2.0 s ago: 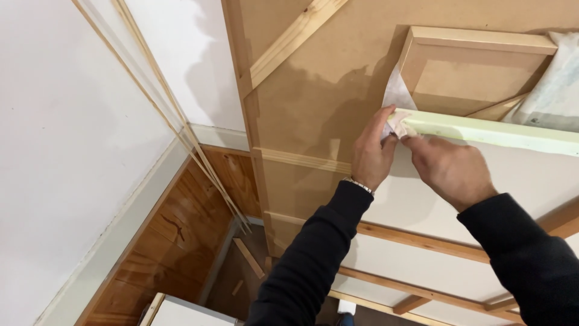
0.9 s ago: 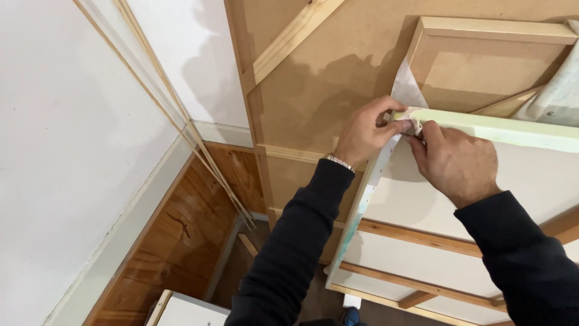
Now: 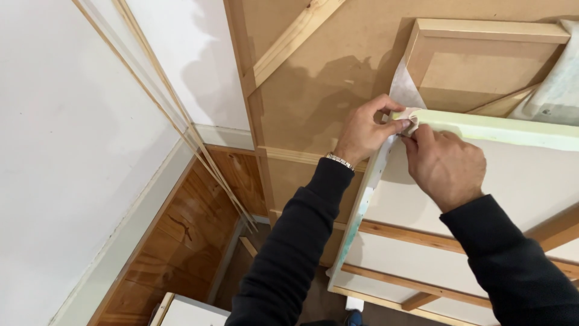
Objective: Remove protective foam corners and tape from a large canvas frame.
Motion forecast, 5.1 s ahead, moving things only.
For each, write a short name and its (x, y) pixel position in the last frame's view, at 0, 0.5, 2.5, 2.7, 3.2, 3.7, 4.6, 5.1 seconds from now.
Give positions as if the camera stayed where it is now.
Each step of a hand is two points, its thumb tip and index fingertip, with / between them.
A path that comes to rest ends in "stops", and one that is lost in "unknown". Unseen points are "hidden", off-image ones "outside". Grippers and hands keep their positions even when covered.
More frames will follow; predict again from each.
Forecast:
small metal prying tool: (403, 136) (401, 135) hidden (408, 264) (391, 169) (387, 165) (386, 159) (384, 160)
left hand: (405, 121)/(400, 109) (406, 123)/(398, 111) (392, 130)/(384, 100) (390, 137)/(383, 103) (389, 154)/(374, 133) (385, 149)/(369, 132) (390, 145)/(371, 131) (390, 145)/(372, 132)

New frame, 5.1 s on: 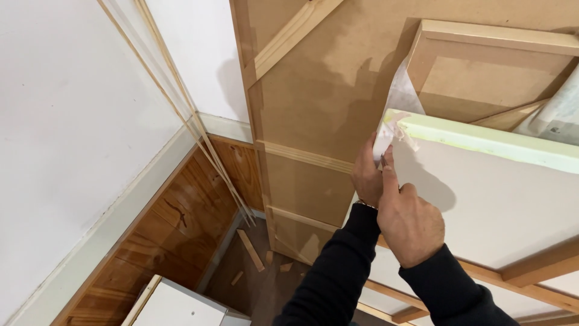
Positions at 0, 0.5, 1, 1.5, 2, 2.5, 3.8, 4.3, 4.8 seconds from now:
right hand: (391, 194)/(390, 159) (384, 190)/(391, 162) (393, 180)/(395, 169) (396, 178)/(398, 170) (399, 184)/(392, 153) (403, 186)/(394, 163) (408, 182)/(396, 165) (405, 169)/(409, 160) (387, 163)/(403, 162)

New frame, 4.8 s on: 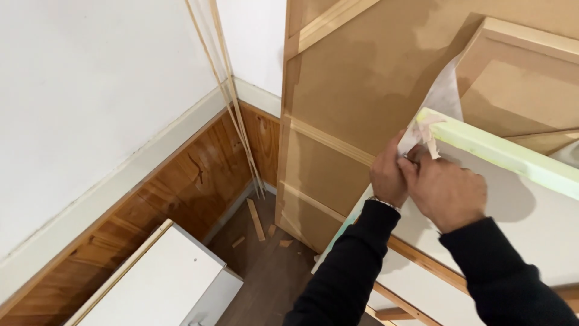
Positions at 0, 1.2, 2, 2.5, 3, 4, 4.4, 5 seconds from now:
small metal prying tool: (409, 158) hidden hidden (417, 231) (393, 177) stops
left hand: (413, 150)/(402, 131) (419, 143)/(407, 125) (393, 151)/(402, 138) (404, 184)/(396, 150) (397, 169)/(390, 148) (406, 166)/(396, 145) (406, 166)/(396, 151) (405, 166)/(395, 152)
right hand: (405, 164)/(420, 167) (367, 194)/(381, 182) unknown

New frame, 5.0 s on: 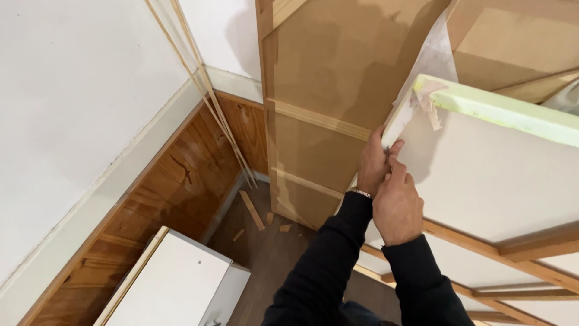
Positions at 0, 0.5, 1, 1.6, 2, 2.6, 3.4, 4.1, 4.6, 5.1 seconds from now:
small metal prying tool: (388, 154) (388, 156) (388, 159) (387, 156) (387, 158) (389, 163) (390, 161) (392, 161) (395, 160) (398, 161)
right hand: (386, 177)/(392, 161) (385, 180)/(393, 164) (383, 180)/(391, 166) (385, 184)/(392, 162) (384, 183)/(391, 164) (381, 190)/(392, 172) (381, 187)/(392, 170) (383, 182)/(394, 170) (398, 177)/(399, 168) (409, 178)/(408, 168)

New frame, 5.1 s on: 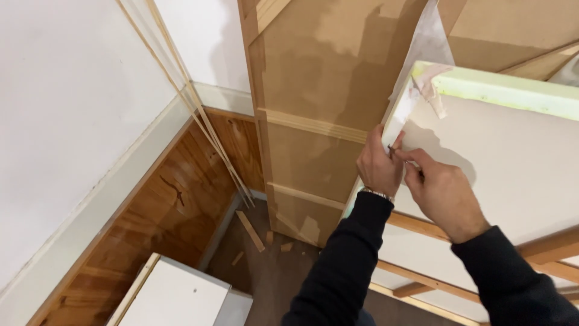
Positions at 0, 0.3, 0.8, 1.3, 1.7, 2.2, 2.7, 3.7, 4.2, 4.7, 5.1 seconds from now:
small metal prying tool: (394, 151) (391, 153) (384, 146) (385, 149) (386, 148) (392, 153) (391, 156) (389, 177) (406, 264) (415, 308) outside
left hand: (399, 134)/(382, 124) (401, 132)/(383, 125) (397, 131)/(377, 124) (396, 131)/(377, 123) (395, 131)/(380, 124) (391, 138)/(381, 123) (386, 154)/(375, 123) (375, 162)/(372, 128) (383, 158)/(375, 138) (372, 184)/(361, 154) (355, 189)/(360, 163)
right hand: (408, 168)/(405, 157) (399, 172)/(399, 163) (383, 168)/(387, 156) (394, 166)/(393, 154) (400, 163)/(398, 154) (407, 162)/(399, 150) (384, 161)/(392, 158) (375, 176)/(382, 176) unknown

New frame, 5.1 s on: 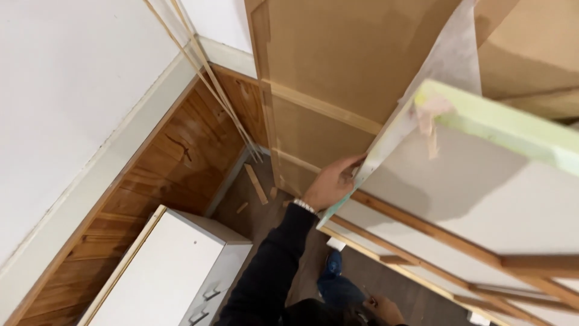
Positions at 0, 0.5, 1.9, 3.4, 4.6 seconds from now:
small metal prying tool: (369, 297) outside outside outside (384, 184)
left hand: (352, 180)/(362, 153) (355, 176)/(364, 148) (371, 168)/(369, 147) (372, 172)/(369, 145) (383, 156)/(376, 137)
right hand: (364, 303)/(368, 303) outside outside outside (383, 196)/(385, 177)

